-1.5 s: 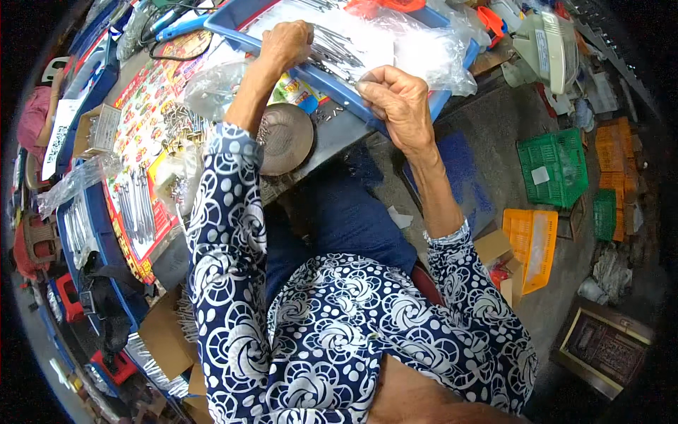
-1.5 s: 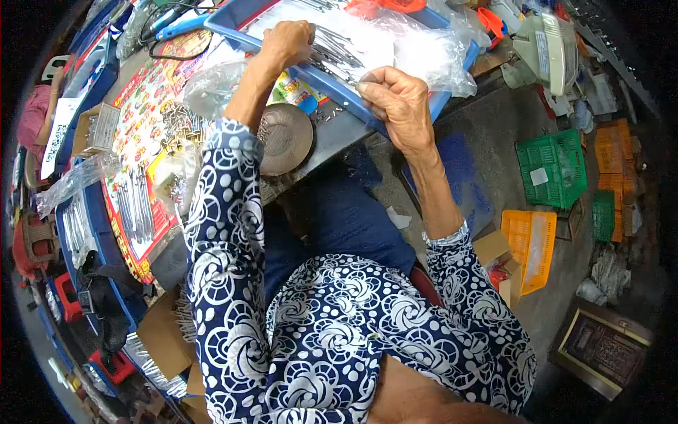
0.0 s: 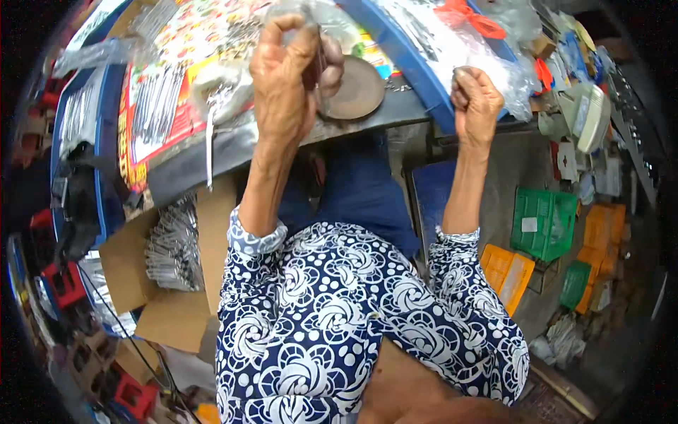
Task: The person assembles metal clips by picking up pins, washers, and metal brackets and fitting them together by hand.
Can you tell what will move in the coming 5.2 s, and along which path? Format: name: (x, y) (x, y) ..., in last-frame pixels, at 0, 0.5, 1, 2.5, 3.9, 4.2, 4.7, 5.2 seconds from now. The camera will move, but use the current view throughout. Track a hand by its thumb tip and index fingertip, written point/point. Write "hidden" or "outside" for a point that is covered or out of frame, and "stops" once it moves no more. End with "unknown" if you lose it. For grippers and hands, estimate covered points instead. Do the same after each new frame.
flat metal bracket arm with hole: (317, 61) (268, 139) (264, 143) (267, 134) (267, 116) stops
small metal pin: (457, 71) (279, 114) (266, 119) (269, 114) hidden hidden hidden hidden
left hand: (314, 25)/(315, 25) (262, 125)/(264, 113) (258, 130)/(260, 118) (269, 123)/(270, 110) (274, 118)/(263, 101) (272, 115)/(255, 104) stops
right hand: (459, 73)/(457, 70) (286, 114)/(287, 114) (271, 119)/(270, 120) (274, 111)/(273, 113) (275, 103)/(274, 104) (268, 106)/(271, 104) (263, 108)/(268, 108) (260, 115)/(266, 112)

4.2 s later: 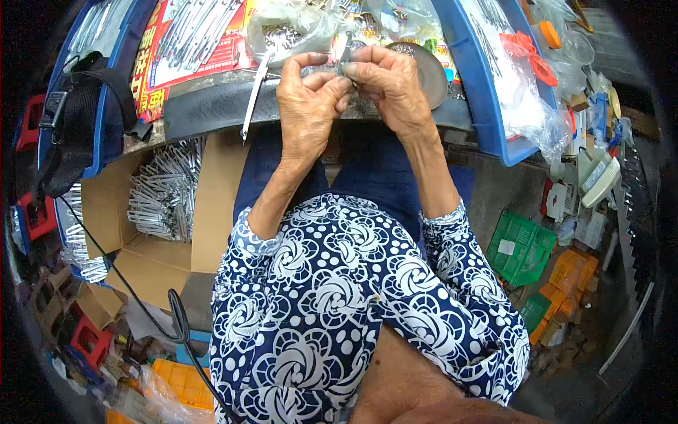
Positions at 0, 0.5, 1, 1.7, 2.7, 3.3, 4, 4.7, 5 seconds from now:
flat metal bracket arm with hole: (337, 72) (338, 69) (335, 73) (330, 81) (331, 75) (332, 74) (332, 74) (345, 90) (347, 93)
left hand: (348, 77)/(327, 58) (344, 79)/(324, 63) (344, 82)/(326, 59) (338, 81)/(329, 55) (336, 84)/(332, 52) (339, 86)/(337, 55) (332, 85)/(331, 55) (341, 97)/(348, 67) (345, 100)/(352, 65)
right hand: (349, 66)/(348, 65) (340, 66)/(341, 68) (336, 73)/(339, 71) (334, 68)/(335, 70) (350, 59)/(345, 67) (339, 68)/(341, 68) (345, 65)/(343, 67) (355, 71)/(342, 73) (360, 72)/(346, 74)

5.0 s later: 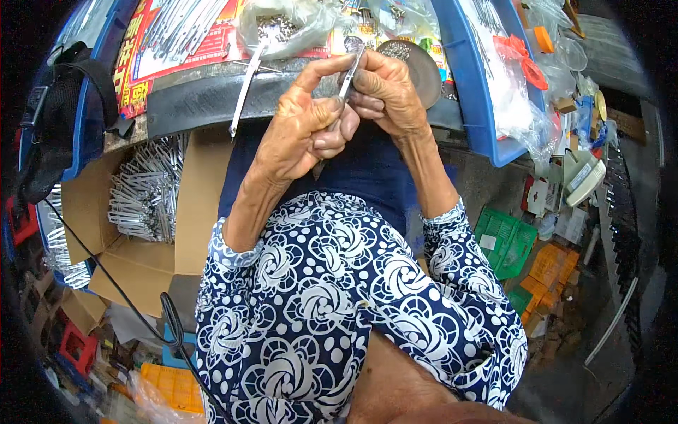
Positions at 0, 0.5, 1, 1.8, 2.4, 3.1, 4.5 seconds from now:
flat metal bracket arm with hole: (344, 91) (331, 73) (327, 67) (311, 67) (308, 68) (315, 69) (319, 71)
left hand: (342, 99)/(351, 62) (330, 86)/(328, 48) (329, 83)/(322, 45) (316, 86)/(305, 49) (314, 86)/(302, 55) (318, 88)/(308, 64) (323, 88)/(314, 63)
right hand: (359, 70)/(344, 71) (341, 56)/(341, 65) (323, 64)/(327, 68) (315, 66)/(311, 62) (311, 73)/(309, 58) (315, 74)/(322, 49) (320, 73)/(326, 45)

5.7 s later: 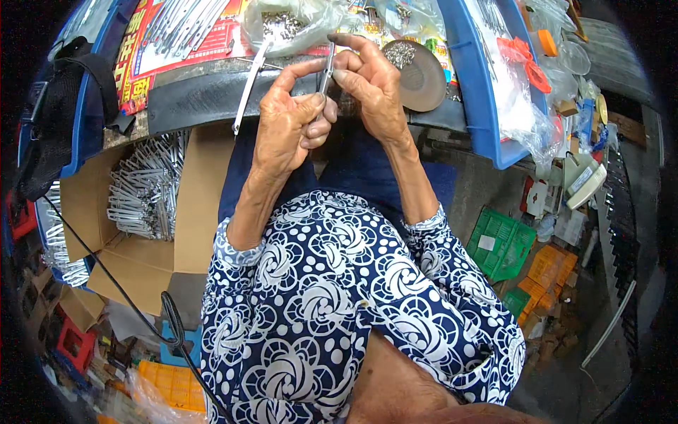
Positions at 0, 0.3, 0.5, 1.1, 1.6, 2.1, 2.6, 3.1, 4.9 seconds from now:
flat metal bracket arm with hole: (324, 85) (328, 84) (331, 82) (332, 78) (335, 88) (314, 40) (303, 29) (310, 36) (350, 83)
left hand: (323, 95)/(321, 66) (327, 98)/(329, 66) (330, 102)/(332, 69) (323, 97)/(316, 71) (326, 80)/(328, 56) (316, 46)/(310, 36) (303, 35)/(291, 26) (310, 42)/(297, 29) (332, 51)/(327, 47)
right hand: (336, 72)/(336, 41) (340, 73)/(337, 42) (344, 75)/(338, 40) (338, 77)/(343, 38) (340, 75)/(342, 24) (330, 53)/outside (323, 37)/outside (322, 52)/(324, 40) (341, 72)/(342, 67)

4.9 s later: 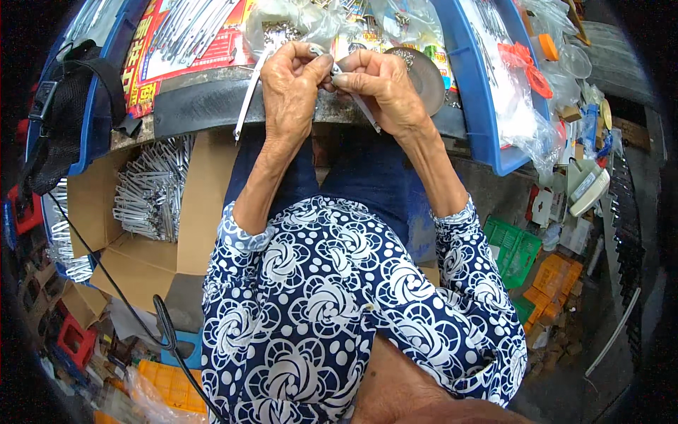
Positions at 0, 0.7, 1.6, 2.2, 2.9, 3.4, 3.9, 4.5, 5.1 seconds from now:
flat metal bracket arm with hole: (347, 90) (352, 92) (355, 98) (357, 101) (361, 104) (357, 98) (348, 92) (348, 89) (342, 88)
metal bracket arm with cross rod: (249, 93) (249, 93) (249, 93) (249, 93) (249, 93) (256, 80) (240, 66) (291, 73) (306, 72)
left hand: (329, 58)/(325, 55) (335, 58)/(331, 56) (340, 59)/(340, 57) (339, 60)/(338, 57) (347, 68)/(345, 64) (252, 69)/(244, 54) (252, 78)/(241, 73) (293, 66)/(290, 41) (308, 70)/(301, 49)
right hand: (338, 80)/(340, 74) (341, 81)/(342, 76) (347, 87)/(349, 79) (347, 88)/(353, 80) (353, 91)/(355, 83) (351, 83)/(350, 75) (346, 78)/(343, 70) (353, 69)/(347, 69) (347, 64)/(327, 59)

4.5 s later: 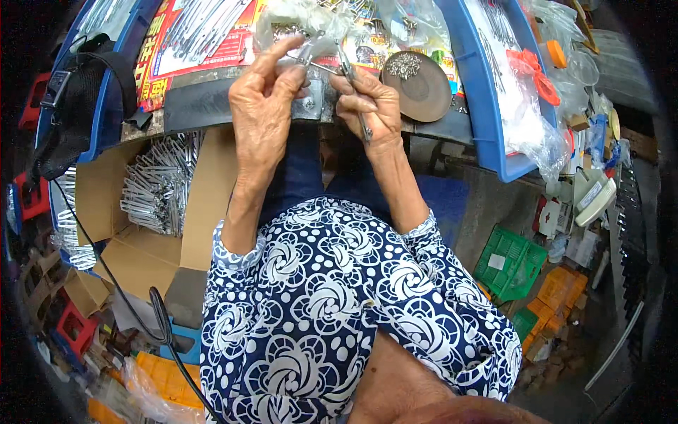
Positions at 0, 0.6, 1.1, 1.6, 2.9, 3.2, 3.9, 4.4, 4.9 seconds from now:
flat metal bracket arm with hole: (354, 91) (349, 90) (345, 90) (341, 89) (335, 89) (332, 96) (338, 99) (335, 110) (339, 119)
metal bracket arm with cross rod: (298, 74) (312, 74) (314, 75) (307, 77) (298, 96) (296, 103) (304, 103) (301, 106) (300, 120)
left hand: (299, 68)/(297, 43) (314, 72)/(308, 51) (312, 75)/(311, 57) (313, 77)/(309, 60) (298, 79)/(297, 64) (298, 80)/(301, 72) (310, 83)/(320, 78) (310, 95)/(319, 87) (305, 100)/(315, 95)
right hand: (359, 72)/(353, 72) (354, 67)/(334, 61) (350, 71)/(342, 68) (342, 74)/(342, 74) (333, 77)/(337, 70) (328, 82)/(327, 74) (337, 88)/(332, 80) (335, 100)/(328, 86) (333, 109)/(331, 102)

